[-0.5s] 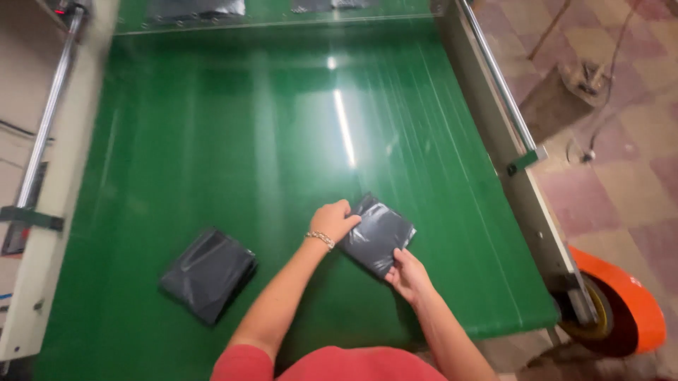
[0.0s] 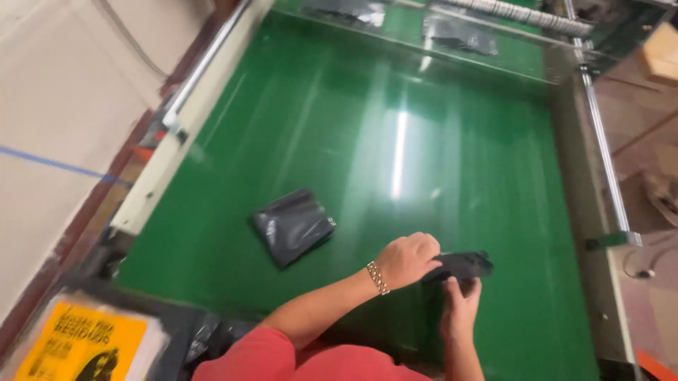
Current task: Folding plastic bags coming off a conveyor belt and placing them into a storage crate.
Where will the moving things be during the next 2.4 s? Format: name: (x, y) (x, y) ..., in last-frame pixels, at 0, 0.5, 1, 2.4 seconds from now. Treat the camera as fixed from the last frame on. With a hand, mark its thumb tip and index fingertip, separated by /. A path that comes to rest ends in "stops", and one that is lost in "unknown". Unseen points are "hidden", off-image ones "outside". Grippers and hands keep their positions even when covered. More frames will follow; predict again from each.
folded black plastic bag: (458, 266) (295, 223) (297, 234) outside
left hand: (439, 263)/(433, 252) (286, 199)/(276, 191) (298, 216)/(292, 200) outside
right hand: (449, 280)/(460, 271) (305, 232)/(318, 229) (305, 244)/(339, 220) outside

